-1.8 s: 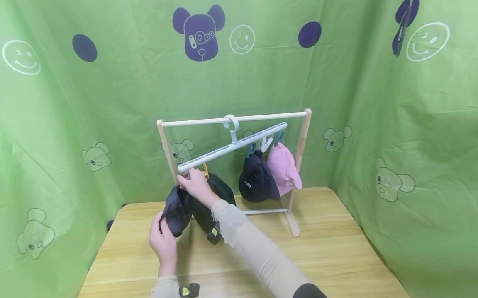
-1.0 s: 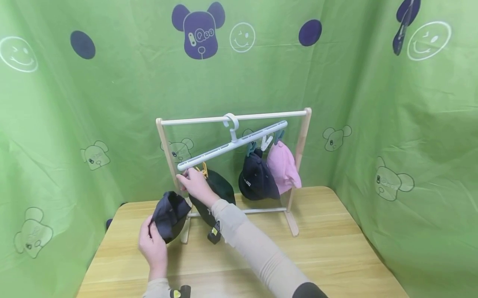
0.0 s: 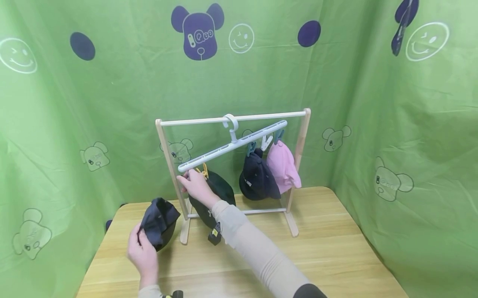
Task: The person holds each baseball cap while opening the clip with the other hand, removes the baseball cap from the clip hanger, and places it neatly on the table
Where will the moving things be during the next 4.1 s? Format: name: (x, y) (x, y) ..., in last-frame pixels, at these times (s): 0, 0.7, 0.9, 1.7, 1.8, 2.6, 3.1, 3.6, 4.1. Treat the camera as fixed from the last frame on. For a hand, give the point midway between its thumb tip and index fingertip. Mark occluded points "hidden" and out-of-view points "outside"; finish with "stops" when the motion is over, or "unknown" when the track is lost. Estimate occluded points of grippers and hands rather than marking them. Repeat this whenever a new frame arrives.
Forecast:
navy baseball cap with white lettering: (159, 223) (153, 227) (151, 228) (155, 228) (155, 229) (155, 229) (153, 233) (149, 240) (144, 246)
left hand: (155, 224) (149, 229) (147, 230) (152, 233) (153, 233) (159, 234) (159, 236) (158, 242) (156, 246)

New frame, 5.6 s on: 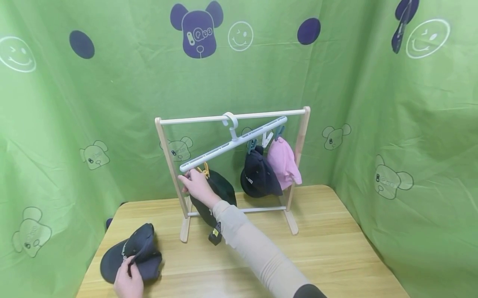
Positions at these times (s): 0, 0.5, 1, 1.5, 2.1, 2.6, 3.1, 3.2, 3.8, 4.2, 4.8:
navy baseball cap with white lettering: (134, 252) (131, 255) (129, 257) (129, 257) (129, 257) (129, 258) (128, 259) stops
left hand: (146, 258) (145, 260) (148, 263) (151, 267) (156, 271) (156, 271) (154, 269) (153, 269) (149, 264) (150, 258) (159, 240)

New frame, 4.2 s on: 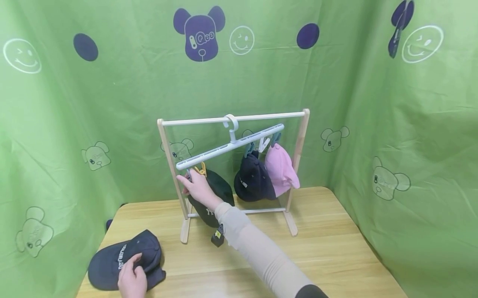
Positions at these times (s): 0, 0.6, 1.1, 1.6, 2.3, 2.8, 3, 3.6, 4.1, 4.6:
left hand: (151, 258) (160, 241) (168, 226) (173, 220) (177, 215) (183, 210) (186, 208) (195, 197) (201, 187) (201, 178)
right hand: (193, 179) (194, 178) (194, 177) (193, 177) (196, 171) (199, 165) (204, 162) (210, 154) (209, 152) (207, 151)

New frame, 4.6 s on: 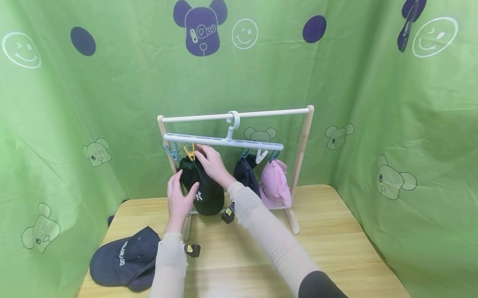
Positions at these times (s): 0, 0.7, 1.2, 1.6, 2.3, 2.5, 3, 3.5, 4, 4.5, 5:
dark green NY baseball cap: (202, 185) (202, 185) (205, 188) (203, 193) (202, 200) (201, 201) (201, 202) (200, 204) (200, 205) (198, 206) (197, 208)
left hand: (202, 176) (206, 173) (207, 173) (204, 176) (203, 181) (201, 181) (200, 182) (201, 184) (201, 187) (199, 189) (197, 191)
right hand: (208, 148) (207, 151) (207, 154) (203, 159) (202, 162) stops

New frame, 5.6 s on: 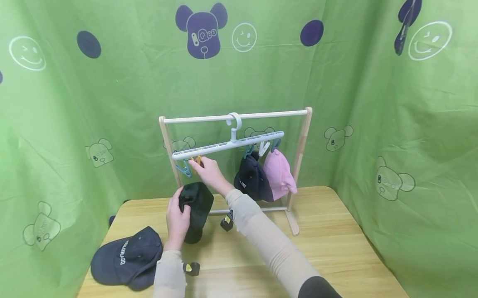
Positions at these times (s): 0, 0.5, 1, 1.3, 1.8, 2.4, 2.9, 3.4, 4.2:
dark green NY baseball cap: (196, 211) (197, 214) (193, 215) (191, 216) (185, 218) (180, 221) (175, 226) (171, 229) (167, 235)
left hand: (197, 194) (199, 196) (197, 198) (195, 198) (193, 200) (190, 205) (187, 208) (186, 213) (187, 221)

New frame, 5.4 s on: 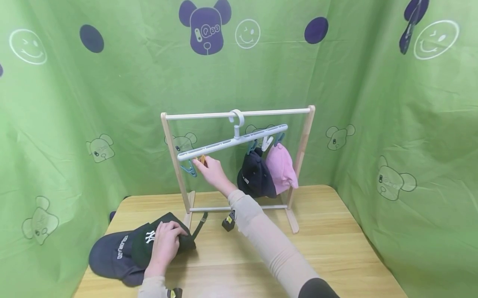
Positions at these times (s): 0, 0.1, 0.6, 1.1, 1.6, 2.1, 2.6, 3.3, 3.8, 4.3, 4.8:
dark green NY baseball cap: (164, 239) (163, 239) (163, 242) (164, 245) (165, 246) stops
left hand: (193, 233) (192, 234) (195, 235) (197, 236) (200, 237) stops

